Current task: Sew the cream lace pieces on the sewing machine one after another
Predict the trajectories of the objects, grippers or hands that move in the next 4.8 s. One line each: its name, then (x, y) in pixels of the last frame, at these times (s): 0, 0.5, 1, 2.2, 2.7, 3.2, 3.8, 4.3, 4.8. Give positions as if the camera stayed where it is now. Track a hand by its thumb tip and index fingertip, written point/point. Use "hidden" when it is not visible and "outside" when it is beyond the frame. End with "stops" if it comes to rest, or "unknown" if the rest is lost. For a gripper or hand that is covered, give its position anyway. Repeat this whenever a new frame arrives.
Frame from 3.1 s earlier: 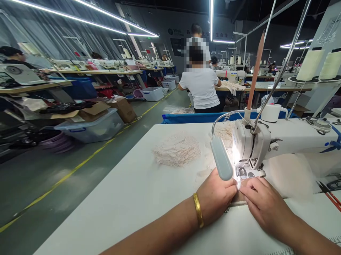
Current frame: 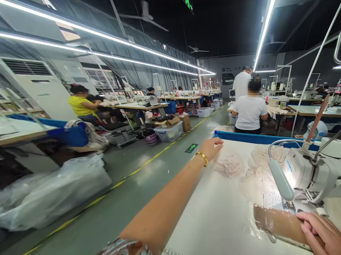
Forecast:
cream lace piece: hidden (228, 164) (249, 175) (294, 251) (272, 228) (273, 223) (275, 226) (281, 228) (282, 223)
left hand: (224, 146)/(225, 146) (225, 156)/(222, 157) (246, 169)/(245, 173) (304, 225)/(290, 229) (287, 219)/(279, 211) (281, 191)/(275, 193) (278, 201)/(279, 203) (280, 210)/(281, 216) (288, 218)/(284, 206)

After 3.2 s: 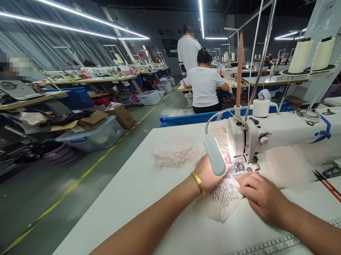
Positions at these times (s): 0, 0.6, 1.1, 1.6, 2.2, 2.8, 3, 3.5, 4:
cream lace piece: (224, 197) (226, 198) (231, 197) (233, 191) (234, 186) (236, 184) (236, 182) (236, 179) (236, 178)
left hand: (230, 164)/(225, 168) (230, 173)/(231, 174) (230, 182)/(232, 185) (238, 184)/(235, 175) (237, 183)/(236, 176) (232, 181)/(236, 184) (232, 185)/(236, 190) (231, 182)/(234, 187) (229, 184)/(235, 188)
right hand: (253, 194)/(239, 198) (252, 194)/(234, 194) (252, 194)/(235, 195) (252, 190)/(239, 192) (251, 190)/(239, 191) (249, 188)/(242, 195) (248, 187)/(242, 193) (248, 184)/(239, 184) (249, 186)/(242, 191)

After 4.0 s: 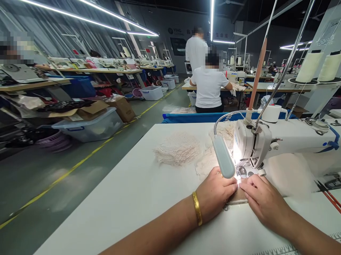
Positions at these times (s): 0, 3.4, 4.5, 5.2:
cream lace piece: hidden hidden (181, 155) (232, 207)
left hand: (231, 188)/(237, 193) (163, 143)/(159, 143) (188, 152)/(190, 152) (222, 206)/(219, 205)

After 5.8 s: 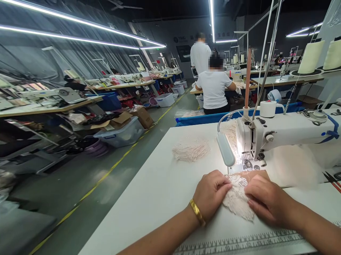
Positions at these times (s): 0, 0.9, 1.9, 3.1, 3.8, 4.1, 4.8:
cream lace piece: (238, 196) (248, 203) (246, 200) (233, 188) (238, 188) (239, 188) (240, 186)
left hand: (230, 184)/(230, 190) (249, 186)/(245, 188) (245, 181)/(240, 187) (234, 160)/(232, 162) (236, 174)/(238, 182) (238, 178)/(237, 182) (244, 179)/(241, 176)
right hand: (250, 200)/(250, 202) (248, 189)/(254, 192) (250, 184)/(253, 189) (258, 188)/(245, 188) stops

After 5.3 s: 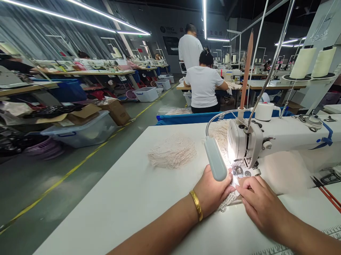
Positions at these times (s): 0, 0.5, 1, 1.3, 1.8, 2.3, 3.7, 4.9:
cream lace piece: (232, 195) (232, 192) (235, 186) (234, 184) (235, 184) (235, 183) (233, 179) (221, 168)
left hand: (233, 187)/(233, 179) (233, 187)/(234, 178) (232, 190)/(229, 200) (229, 185)/(232, 192) (231, 190)/(233, 200) (231, 188)/(234, 196) (230, 181)/(233, 187) (220, 156)/(220, 154)
right hand: (248, 196)/(241, 202) (248, 195)/(237, 196) (247, 195)/(239, 200) (248, 195)/(238, 198) (249, 197)/(240, 202) (248, 191)/(238, 193) (246, 188)/(236, 185) unknown

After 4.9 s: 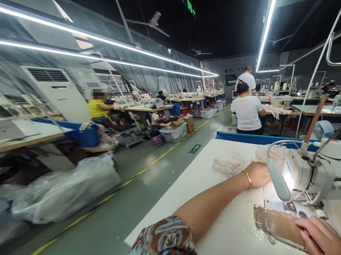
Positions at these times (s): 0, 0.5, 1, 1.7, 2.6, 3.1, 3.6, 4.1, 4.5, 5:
cream lace piece: hidden (232, 166) (255, 198) (288, 254) (286, 252) outside (269, 225) (271, 224) (273, 226) (279, 230)
left hand: (269, 177)/(269, 175) (231, 156)/(229, 156) (255, 183)/(252, 188) (300, 228)/(288, 226) (297, 223)/(289, 227) (295, 231)/(283, 237) (288, 216)/(277, 208) (281, 194)/(277, 196) (277, 200)/(279, 201) (276, 208)/(276, 215)

